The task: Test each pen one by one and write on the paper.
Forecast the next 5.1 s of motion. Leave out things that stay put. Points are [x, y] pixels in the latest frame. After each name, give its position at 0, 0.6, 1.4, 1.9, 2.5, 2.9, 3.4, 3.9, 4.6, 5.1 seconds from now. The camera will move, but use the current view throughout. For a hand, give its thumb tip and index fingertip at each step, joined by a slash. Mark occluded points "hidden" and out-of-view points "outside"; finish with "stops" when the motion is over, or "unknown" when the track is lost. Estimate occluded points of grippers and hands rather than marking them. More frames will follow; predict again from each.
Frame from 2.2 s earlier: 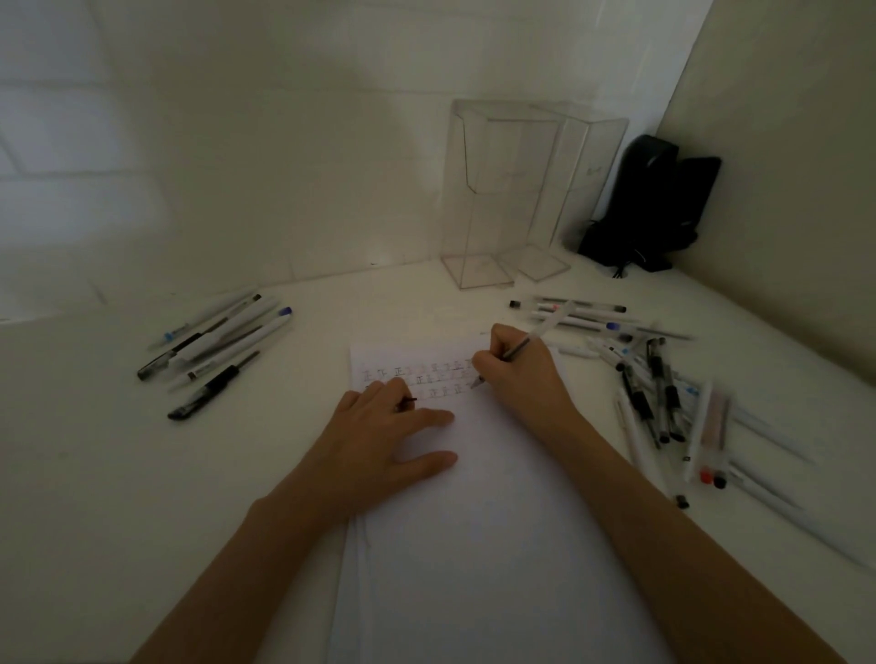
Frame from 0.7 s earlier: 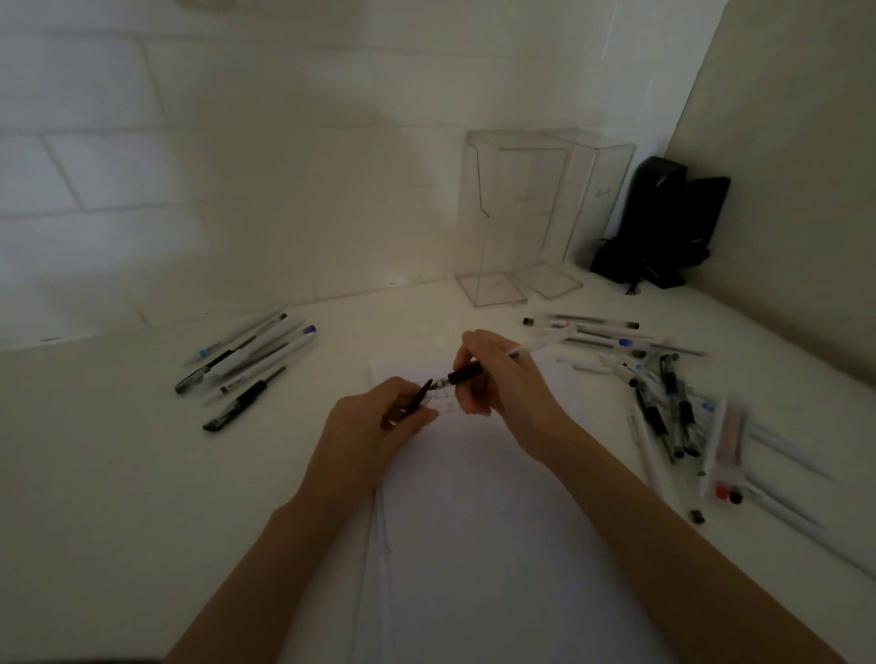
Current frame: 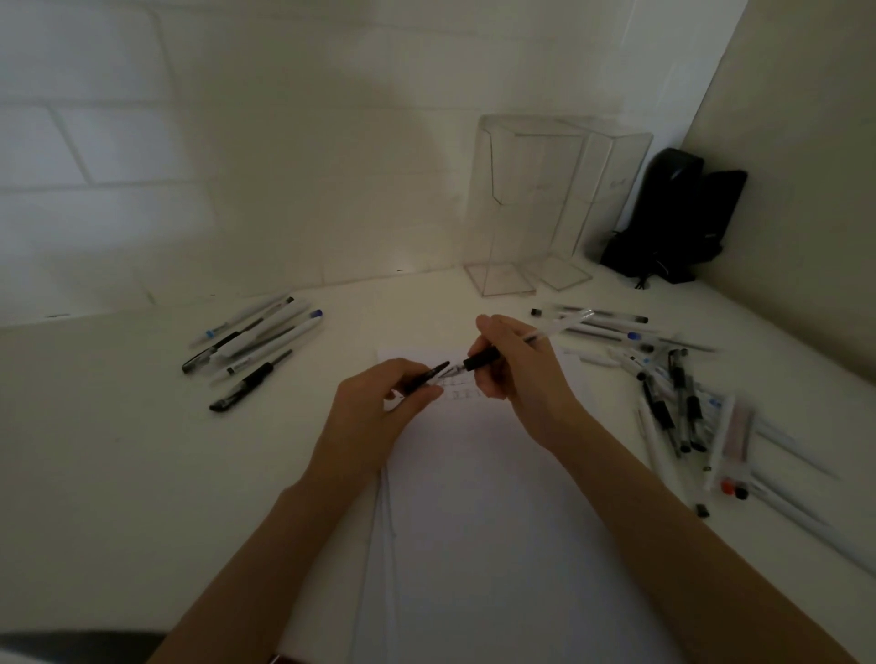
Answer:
clear pen with black grip and cap: [513, 345] [357, 329] [322, 363] stops
white pen with light blue label: [601, 361] [601, 361] [577, 340] [471, 359] [464, 367] [498, 338] [579, 329] [560, 347] [561, 348] [570, 341]
left hand: [435, 384]/[435, 373] [331, 347]/[328, 327] [423, 397]/[436, 396] [445, 377]/[427, 333] [402, 382]/[398, 346] [424, 401]/[435, 393] [548, 485]/[555, 413] [535, 472]/[528, 436] [529, 471]/[522, 433] [525, 467]/[521, 435]
right hand: [478, 318]/[473, 357] [446, 329]/[436, 329] [602, 340]/[602, 343] [512, 343]/[510, 338] [428, 372]/[483, 377] [457, 336]/[484, 320] [506, 342]/[525, 351] [508, 364]/[527, 371] [511, 365]/[529, 370] [512, 349]/[532, 365]

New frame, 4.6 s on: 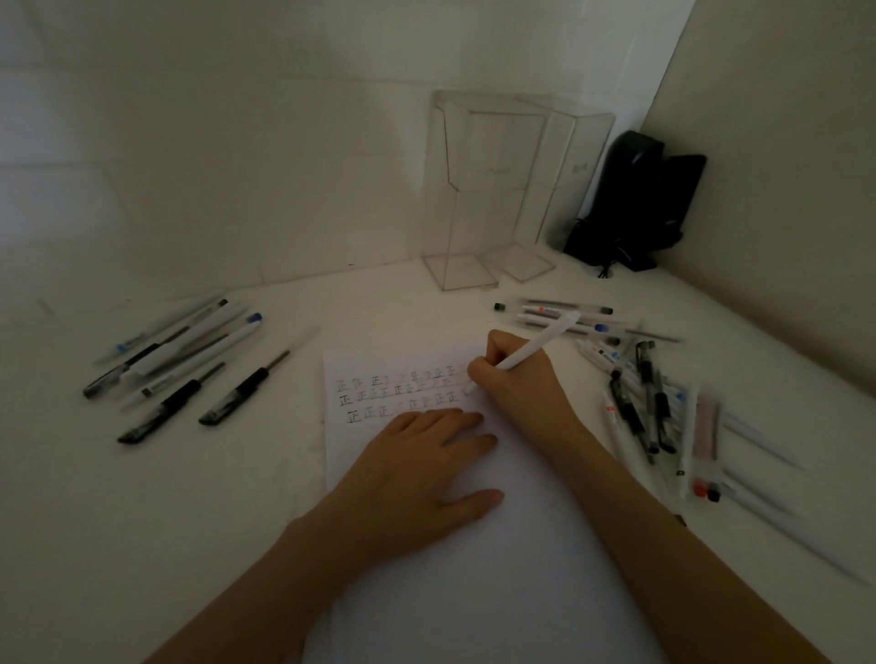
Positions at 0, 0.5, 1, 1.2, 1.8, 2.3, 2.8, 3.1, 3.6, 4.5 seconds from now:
white pen with light blue label: [527, 350] [535, 342] [446, 386] [447, 394] [274, 320] [249, 348] stops
clear pen with blue end: [575, 326] [575, 326] [575, 326] [575, 326] [575, 326] [575, 326] [538, 315] [528, 334] [467, 358] [540, 344]
left hand: [496, 488]/[488, 442] [492, 485]/[487, 445] [473, 435]/[464, 359] [476, 466]/[478, 415] [256, 390]/[283, 355] [348, 377]/[369, 374] [352, 382]/[379, 381] [360, 380]/[385, 377] [417, 387]/[413, 383] [471, 443]/[455, 384]
right hand: [474, 367]/[494, 373] [474, 350]/[497, 367] [455, 345]/[442, 327] [434, 354]/[430, 329] [552, 325]/[540, 306] [611, 347]/[619, 325] [483, 313]/[481, 313] [458, 330]/[475, 348] [439, 326]/[435, 359] [485, 335]/[505, 344]

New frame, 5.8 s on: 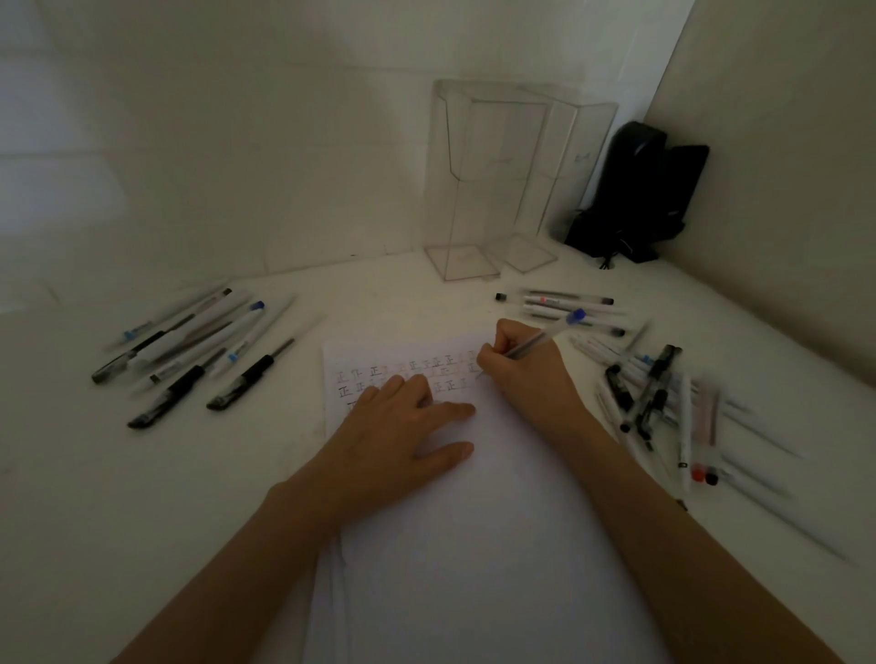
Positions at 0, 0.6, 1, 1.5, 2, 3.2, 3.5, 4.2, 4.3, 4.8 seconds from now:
clear pen with blue end: [534, 340] [517, 324] [493, 334] [495, 344] [558, 408] hidden hidden hidden hidden hidden
white retractable pen: [782, 516] [782, 516] [782, 516] [782, 516] [782, 516] [782, 516] [782, 516] [770, 504] [797, 525] [808, 592]
left hand: [469, 443]/[478, 398] [456, 389]/[430, 369] [452, 381]/[427, 374] [453, 374]/[432, 385] [504, 434]/[484, 443] outside outside [500, 490]/[510, 464] [490, 480]/[501, 456] [452, 434]/[469, 425]
right hand: [484, 350]/[503, 359] [456, 339]/[486, 349] [426, 329]/[463, 356] [502, 292]/[514, 331] [563, 352]/[558, 404] outside outside [762, 489]/[750, 471] [804, 505]/[781, 491] [752, 549]/[730, 535]

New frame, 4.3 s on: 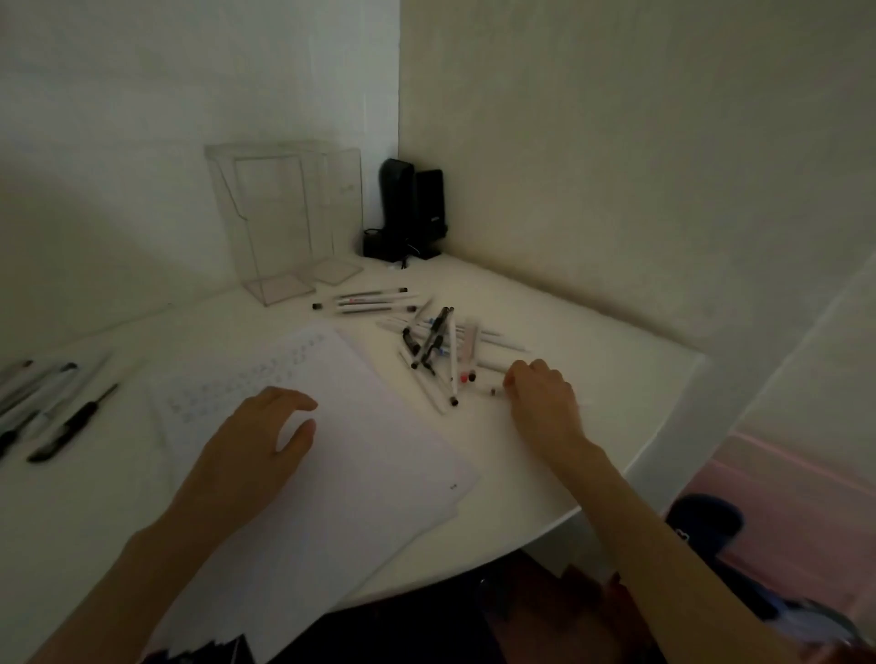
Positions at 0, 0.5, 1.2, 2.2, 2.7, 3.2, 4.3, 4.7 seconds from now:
white retractable pen: [527, 390] [529, 421] [358, 335] [354, 315] [339, 329] [350, 323] [346, 322] [341, 322]
left hand: [307, 421]/[316, 405] [271, 400]/[284, 390] [238, 389]/[250, 382] [291, 386]/[291, 358] [294, 409]/[310, 365] [287, 402]/[301, 362] stops
right hand: [519, 374]/[512, 372] [489, 406]/[486, 408] [299, 345]/[324, 360] [309, 346]/[324, 343] [281, 340]/[311, 342] [303, 340]/[321, 346] [308, 346]/[319, 346] [304, 350]/[317, 349]

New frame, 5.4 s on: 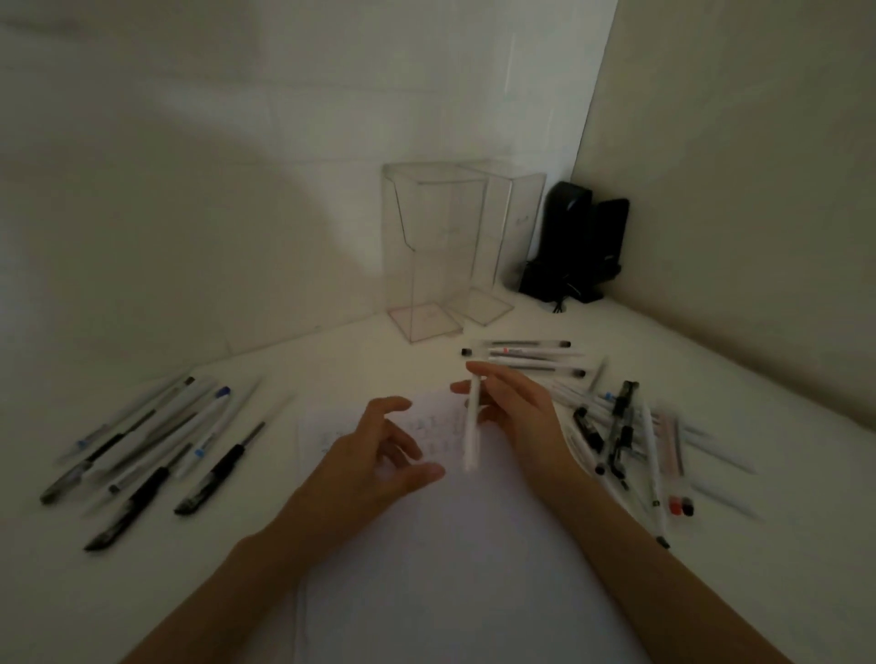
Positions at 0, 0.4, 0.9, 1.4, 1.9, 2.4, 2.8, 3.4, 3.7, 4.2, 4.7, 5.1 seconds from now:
white retractable pen: [472, 422] [453, 449] [319, 400] [251, 421] stops
white pen with orange accent: [583, 403] [583, 403] [583, 403] [559, 390] [536, 377] [506, 436] [552, 414] [535, 394] [526, 397] [527, 397] [527, 398] [536, 396]
left hand: [448, 475]/[425, 404] [472, 522]/[477, 452] [289, 453]/[319, 416] [342, 463]/[350, 443] [384, 457]/[403, 457] [381, 461]/[394, 463] [432, 505]/[451, 495] [501, 514]/[506, 463] [498, 520]/[503, 471] [495, 514]/[490, 484] stops
right hand: [481, 381]/[466, 368] [434, 400]/[440, 382] [430, 402]/[430, 359] [550, 385]/[554, 370] [529, 372]/[534, 369] [463, 427]/[483, 432] [539, 367]/[509, 398] [486, 406]/[506, 413] [480, 410]/[498, 417] [484, 409]/[504, 414] [483, 413]/[504, 416] [475, 385]/[499, 409]

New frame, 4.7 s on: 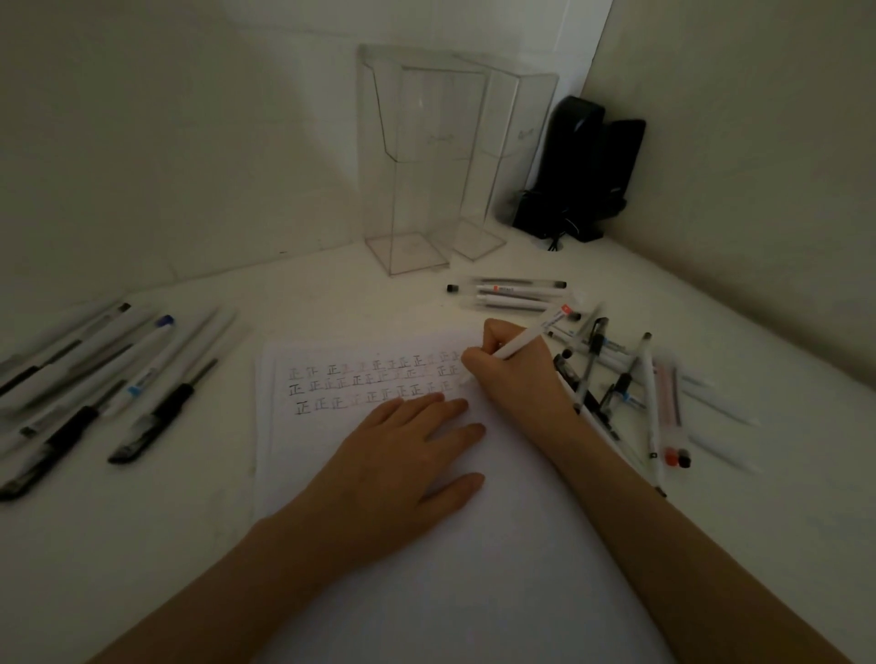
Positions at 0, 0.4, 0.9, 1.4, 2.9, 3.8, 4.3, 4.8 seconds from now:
white pen with orange accent: [523, 340] [534, 338] [489, 367] [454, 385] [184, 346] stops
clear pen with black end: [521, 307] [521, 307] [521, 307] [521, 307] [516, 283] [421, 378] [430, 349] [441, 357]
left hand: [480, 463]/[473, 433] [476, 464]/[470, 433] [450, 404]/[438, 386] [469, 459]/[472, 433] [403, 392]/[401, 367] [363, 385]/[362, 333] [433, 374]/[393, 306] [396, 373]/[390, 368]
right hand: [469, 356]/[493, 360] [462, 324]/[488, 352] [481, 329]/[484, 283] [438, 350]/[441, 302] [505, 293]/[511, 289] [441, 385]/[433, 374] [433, 365]/[435, 367] [469, 348]/[472, 352]

